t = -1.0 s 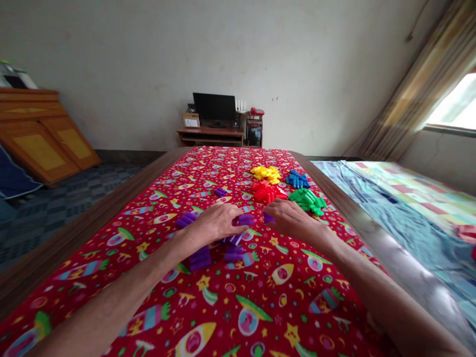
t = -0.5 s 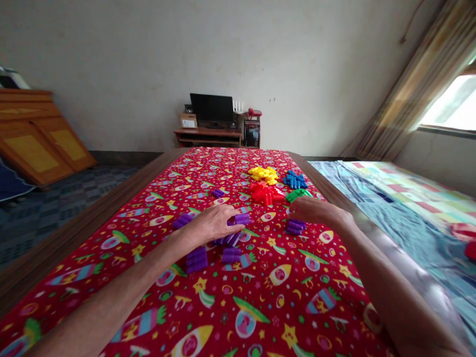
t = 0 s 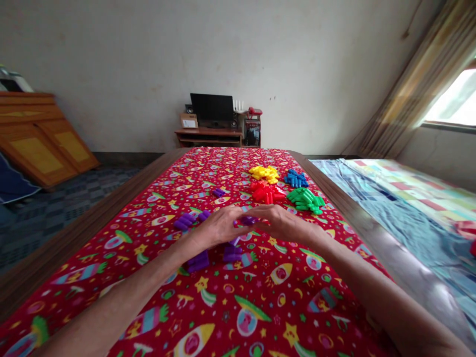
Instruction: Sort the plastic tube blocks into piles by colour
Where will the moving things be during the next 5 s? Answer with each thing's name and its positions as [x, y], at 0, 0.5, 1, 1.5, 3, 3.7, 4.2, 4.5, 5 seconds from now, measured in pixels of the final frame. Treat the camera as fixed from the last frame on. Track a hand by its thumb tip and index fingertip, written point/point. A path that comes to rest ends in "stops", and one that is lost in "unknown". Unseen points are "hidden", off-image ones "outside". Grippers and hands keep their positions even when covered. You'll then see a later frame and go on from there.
purple tube block: [248, 221] [269, 216] [287, 224] hidden hidden hidden hidden hidden hidden
purple tube block: hidden hidden [231, 223] [250, 221] [281, 227] stops
purple tube block: [232, 254] [232, 254] [232, 254] [232, 254] [232, 254] [267, 212] [276, 216] stops
purple tube block: [234, 240] [234, 240] [234, 240] [234, 240] [234, 240] [234, 240] [234, 240] [212, 241] [267, 203]
left hand: [250, 228]/[245, 224] [236, 222]/[233, 219] [228, 224]/[229, 222] [245, 222]/[245, 217] [187, 201]/[194, 200] stops
right hand: [254, 223]/[243, 220] [272, 222]/[261, 218] [280, 213]/[277, 217] [256, 223]/[254, 225] [276, 211]/[275, 215] [263, 216]/[259, 216] [282, 201]/[283, 209] [215, 246]/[211, 242] [263, 209]/[261, 209]

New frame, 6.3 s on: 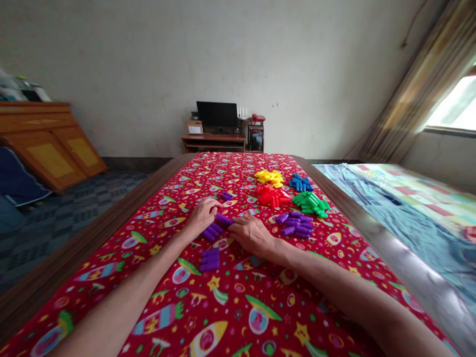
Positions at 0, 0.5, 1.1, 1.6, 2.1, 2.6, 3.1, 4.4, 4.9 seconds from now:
purple tube block: [223, 221] [278, 202] [282, 219] hidden hidden hidden hidden hidden hidden
purple tube block: [213, 232] [213, 232] [213, 235] [234, 233] [285, 220] [285, 220] [285, 220] hidden hidden
purple tube block: [200, 220] [200, 220] [200, 220] [200, 220] [200, 220] [200, 220] [233, 216] hidden [357, 277]
purple tube block: [226, 196] [226, 196] [226, 196] [226, 196] [226, 196] [225, 195] [220, 203] [235, 211] [278, 202]
left hand: [215, 208]/[222, 209] [214, 220]/[216, 219] [218, 232]/[219, 227] [242, 222]/[237, 218] [224, 205]/[223, 206] [225, 205]/[232, 197] [227, 203]/[227, 201] [240, 214]/[239, 199] [250, 214]/[250, 209]
right hand: [231, 234]/[233, 236] [281, 199]/[278, 194] [280, 202]/[282, 209] [239, 238]/[232, 226] [289, 207]/[292, 214] [225, 248]/[219, 237] [237, 228]/[232, 228] [273, 203]/[270, 207] [283, 206]/[276, 206]

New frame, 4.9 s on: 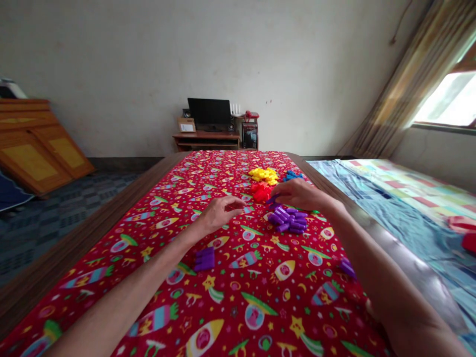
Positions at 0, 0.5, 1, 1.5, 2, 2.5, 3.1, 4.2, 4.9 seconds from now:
purple four-tube block: [205, 259] [205, 259] [205, 259] [205, 259] [202, 260] [259, 193] [280, 210] stops
purple tube block: [347, 268] [347, 268] [338, 257] [280, 211] [282, 211] hidden hidden hidden hidden
purple tube block: [273, 199] [294, 211] [294, 211] hidden hidden hidden hidden hidden hidden
left hand: [245, 212]/[245, 207] [227, 211]/[232, 212] [227, 210]/[233, 213] [226, 211]/[233, 214] [226, 211]/[233, 215] [226, 211]/[232, 214] [226, 212]/[233, 215] [226, 211]/[233, 214] [214, 208]/[220, 206]

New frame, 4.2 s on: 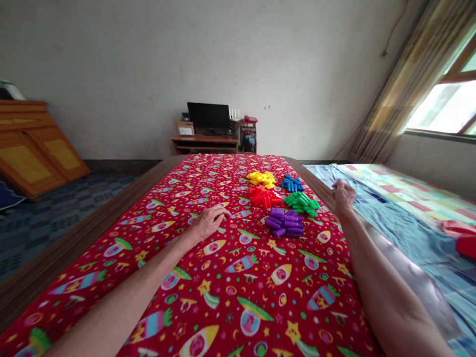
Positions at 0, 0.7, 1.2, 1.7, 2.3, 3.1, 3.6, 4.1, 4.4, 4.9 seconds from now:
pile of yellow tube blocks: [261, 179] [261, 179] [261, 179] [261, 179] [261, 179] [231, 185] [214, 189] [207, 195] [203, 202] [187, 201]
pile of red tube blocks: [265, 198] [265, 198] [265, 198] [254, 197] [242, 195] [232, 194] [229, 207] [229, 207] [233, 207] [197, 214]
pile of green tube blocks: [302, 203] [302, 203] [302, 203] [274, 199] [253, 218] [250, 204] [248, 214] [248, 214] [248, 214] [206, 239]
pile of blue tube blocks: [292, 184] [292, 184] [292, 184] [292, 184] [290, 184] [267, 193] [254, 198] [247, 199] [258, 200] [209, 215]
left hand: [223, 214]/[230, 218] [211, 212]/[217, 210] [211, 211]/[217, 210] [212, 212]/[218, 209] [300, 266]/[306, 251] [212, 203]/[218, 195] [192, 182]/[196, 177] [196, 186]/[202, 190] [172, 194]/[180, 193] [183, 193]/[185, 188]

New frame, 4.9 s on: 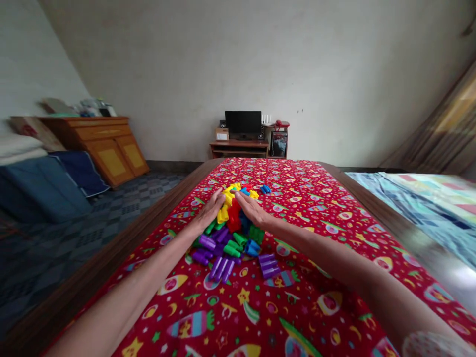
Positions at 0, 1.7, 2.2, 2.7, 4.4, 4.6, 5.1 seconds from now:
pile of yellow tube blocks: [227, 201] [209, 215] [214, 215] [205, 221] [200, 215] [212, 216] [225, 217]
pile of red tube blocks: [234, 215] [235, 230] [234, 230] [225, 247] [234, 224] [232, 230] [231, 236]
pile of green tube blocks: [242, 241] [206, 245] [207, 246] [197, 263] [197, 245] [197, 255] [199, 264]
pile of blue tube blocks: [246, 218] [253, 216] [254, 217] [241, 223] [234, 211] [236, 211] [242, 214]
left hand: [225, 194]/[225, 189] [210, 181]/[217, 183] [243, 185]/[245, 192] [185, 220]/[192, 203] [212, 194]/[212, 195] [231, 214]/[230, 204] [232, 192]/[233, 194]
right hand: [234, 191]/[227, 191] [267, 188]/[266, 193] [269, 219]/[266, 206] [245, 210]/[237, 202] [268, 257]/[259, 230] [268, 245]/[257, 227] [299, 204]/[293, 206]

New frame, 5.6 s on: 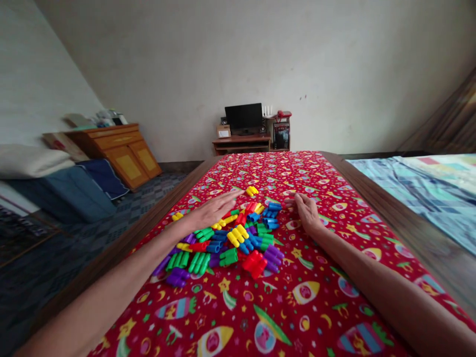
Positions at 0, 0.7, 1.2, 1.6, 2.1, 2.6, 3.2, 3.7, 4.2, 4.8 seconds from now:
pile of yellow tube blocks: [237, 224] [235, 211] [242, 195] [250, 198] [244, 197] [245, 198] [239, 199] [257, 205] [246, 203] [241, 207]
pile of red tube blocks: [251, 260] [250, 247] [266, 234] [268, 234] [263, 203] [266, 213] [266, 213] [271, 220] [263, 220] [257, 224]
pile of green tube blocks: [199, 258] [241, 259] [249, 243] [248, 240] [245, 222] [245, 227] [242, 223] [239, 230] [233, 228] [230, 233]
pile of blue tube blocks: [253, 228] [261, 229] [284, 215] [285, 215] [290, 206] [285, 208] [285, 208] [289, 219] [279, 215] [279, 217]
left hand: [235, 203]/[242, 193] [235, 259]/[232, 213] [256, 241]/[258, 199] [205, 323]/[208, 259] [290, 238]/[293, 226] [185, 203]/[184, 202] [229, 173]/[234, 175] [265, 181]/[273, 185] [310, 270]/[321, 253] [300, 255]/[302, 254]
right hand: [294, 192]/[287, 195] [294, 192]/[288, 196] [312, 188]/[306, 190] [308, 186]/[302, 192] [307, 189]/[299, 190] [303, 190]/[294, 192] [303, 188]/[293, 192] [296, 187]/[283, 190] unknown

